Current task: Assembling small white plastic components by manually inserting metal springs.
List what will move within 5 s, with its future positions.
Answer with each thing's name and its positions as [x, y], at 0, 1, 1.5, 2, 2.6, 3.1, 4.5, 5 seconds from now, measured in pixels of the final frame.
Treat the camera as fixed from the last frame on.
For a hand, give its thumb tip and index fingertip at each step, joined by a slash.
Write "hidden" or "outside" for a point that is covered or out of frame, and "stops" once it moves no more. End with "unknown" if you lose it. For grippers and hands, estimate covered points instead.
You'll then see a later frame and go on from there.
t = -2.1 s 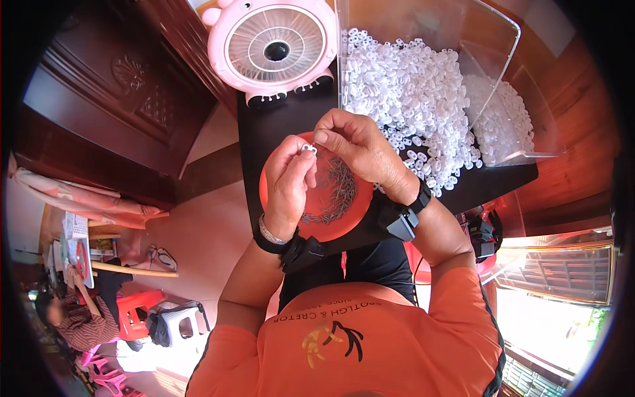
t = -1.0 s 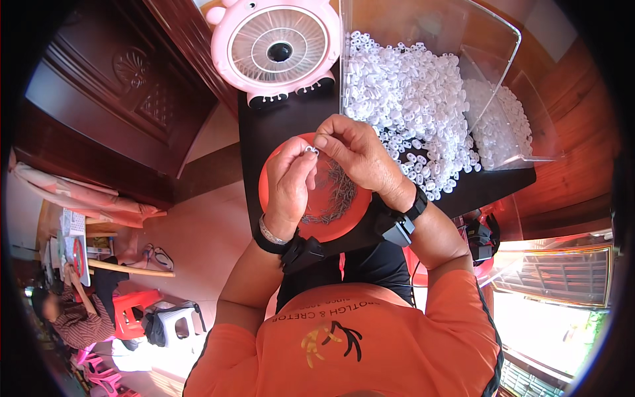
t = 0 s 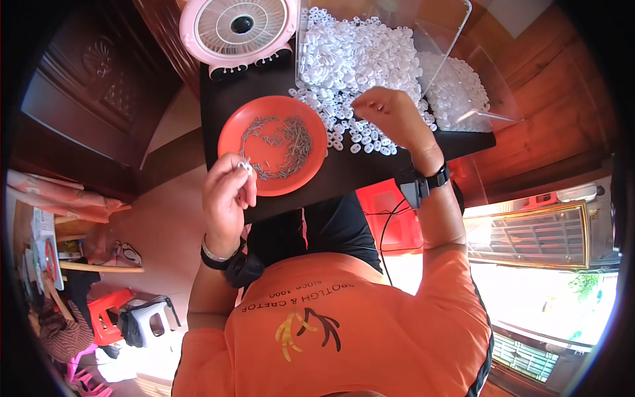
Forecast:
small white plastic base piece: [245, 167] [260, 206] [268, 180] [255, 182] [255, 186] [258, 188] [268, 197] hidden
small metal spring: [248, 162] [263, 201] [272, 173] [257, 176] [258, 181] [260, 183] hidden hidden
white oval plastic cap: hidden hidden [296, 141] [265, 162] [258, 176] [260, 179] [269, 196] hidden
left hand: [239, 166]/[246, 176] [255, 208]/[262, 218] [264, 183]/[274, 186] [252, 184]/[258, 194] [254, 188]/[259, 198] [258, 189]/[261, 200] [255, 194]/[273, 192] [250, 198]/[268, 207]
right hand: [358, 108]/[356, 104] [351, 109]/[344, 105] [303, 141]/[292, 133] [267, 161]/[260, 161] [263, 173]/[258, 168] [265, 179]/[265, 177] [267, 207]/[258, 189] [267, 208]/[259, 196]

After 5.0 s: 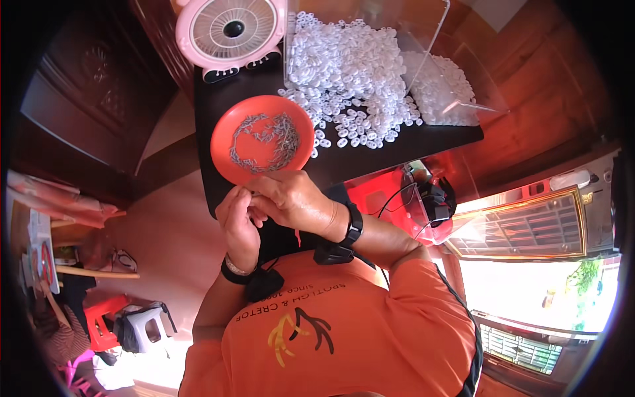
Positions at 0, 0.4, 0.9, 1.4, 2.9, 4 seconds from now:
small white plastic base piece: hidden hidden hidden hidden [260, 199] [243, 192]
left hand: [241, 190]/[259, 199] [237, 187]/[256, 192] [251, 191]/[268, 198] [252, 192]/[268, 198] [255, 199]/[262, 204] [238, 193]/[245, 201]
right hand: [257, 199]/[249, 187] [456, 49]/[467, 41] [337, 114]/[335, 109] [327, 117]/[329, 115] [270, 188]/[262, 179] [265, 150]/[265, 145]

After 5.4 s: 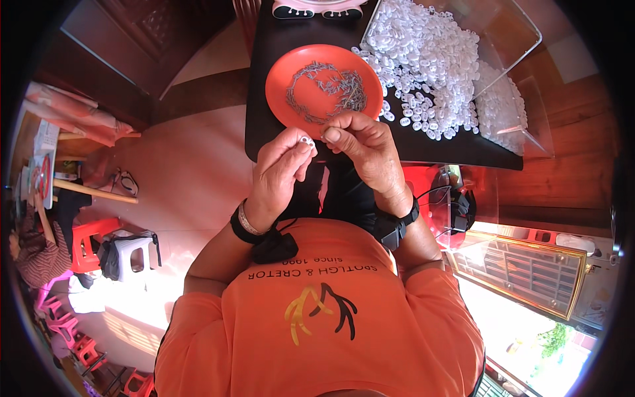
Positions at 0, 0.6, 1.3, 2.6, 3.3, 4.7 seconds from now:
small white plastic base piece: [307, 142] [310, 149] [314, 153] [316, 160] [311, 154] [306, 146]
small metal spring: [322, 138] [316, 147] [318, 150] [317, 158] [315, 151] [310, 141]
left hand: [307, 141]/[311, 156] [311, 151]/[307, 163] [313, 153]/[309, 167] [312, 160]/[305, 175] [306, 155]/[307, 169] [299, 144]/[307, 155]
right hand: [330, 133]/[325, 133] [320, 144]/[322, 147] [321, 147]/[322, 148] [323, 157]/[326, 155] [327, 145]/[329, 144] [356, 133]/[355, 122]

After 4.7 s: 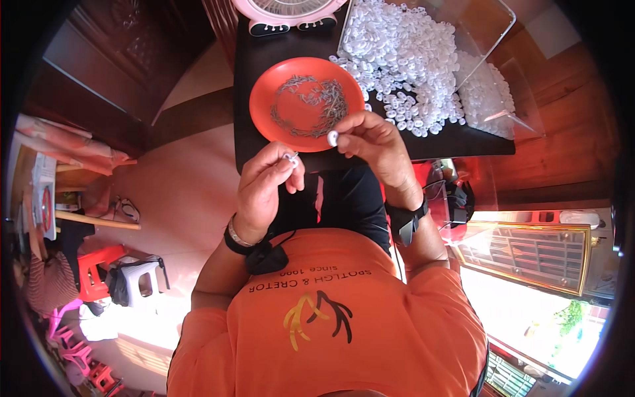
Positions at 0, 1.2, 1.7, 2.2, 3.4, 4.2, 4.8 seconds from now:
white oval plastic cap: [332, 138] [294, 146] [291, 151] [293, 151] hidden [295, 155] [296, 157]
left hand: [285, 159]/[295, 168] [280, 159]/[281, 171] [279, 162]/[279, 178] [281, 163]/[280, 180] stops
right hand: [340, 140]/[338, 130] [301, 144]/[298, 140] [300, 150]/[298, 145] [300, 153]/[300, 149] unknown

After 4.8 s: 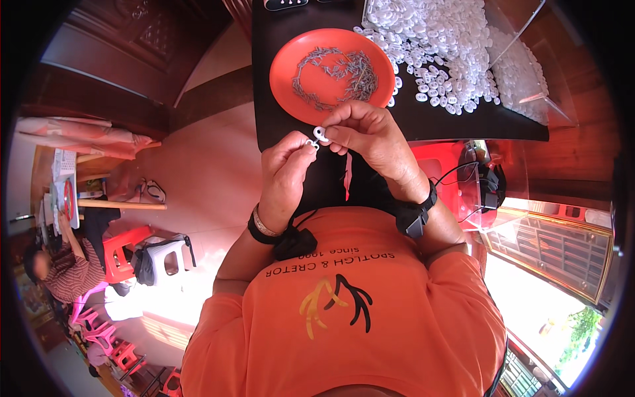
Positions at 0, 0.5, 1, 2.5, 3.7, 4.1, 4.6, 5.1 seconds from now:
small white plastic base piece: [313, 145] [312, 137] [317, 141] [316, 152] hidden [559, 58] hidden hidden
white oval plastic cap: [321, 134] [315, 133] [319, 139] [316, 152] hidden [559, 58] hidden hidden
left hand: [309, 146]/[309, 160] [309, 141]/[311, 154] [308, 139]/[319, 148] [299, 144]/[312, 159] [301, 147]/[311, 160] [297, 134]/[309, 125] [284, 125]/[298, 116] [261, 137]/[269, 120]
right hand: [329, 132]/[326, 128] [323, 143]/[317, 130] [325, 155]/[322, 134] [317, 160]/[312, 142] [317, 166]/[316, 148] [545, 56]/[556, 50] [414, 75]/[414, 68] [414, 62]/[416, 59]

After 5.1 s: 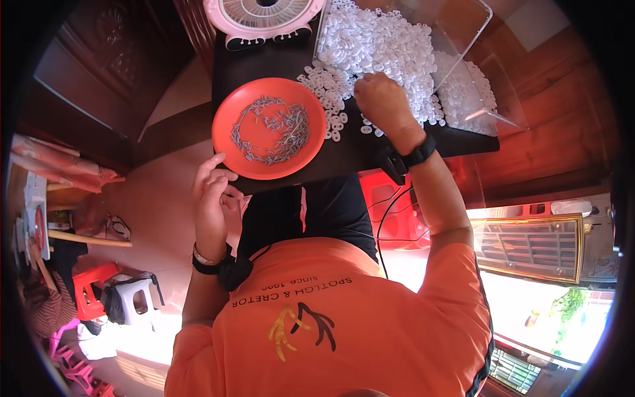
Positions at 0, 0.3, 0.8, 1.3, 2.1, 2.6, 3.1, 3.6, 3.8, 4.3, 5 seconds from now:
small white plastic base piece: hidden [319, 128] [272, 185] [256, 191] [241, 186] [255, 190] [270, 190] [269, 194] [267, 193] [269, 199] [266, 199]
left hand: [218, 177]/[225, 160] [239, 180]/[246, 169] [273, 189]/[271, 195] [254, 194]/[257, 198] [238, 188]/[243, 195] [255, 195]/[255, 200] [269, 192]/[267, 201] [268, 194]/[265, 205] [270, 196]/[266, 207] [270, 199]/[267, 210] [265, 197]/[266, 207]
right hand: [360, 95]/[362, 92] [327, 121]/[326, 127] [280, 187]/[284, 185] [267, 188]/[269, 184] [256, 114]/[255, 111] [278, 154]/[271, 151] [276, 184]/[274, 185] [273, 188]/[275, 187] [274, 188]/[279, 187] [279, 195]/[284, 193] [339, 137]/[342, 133]

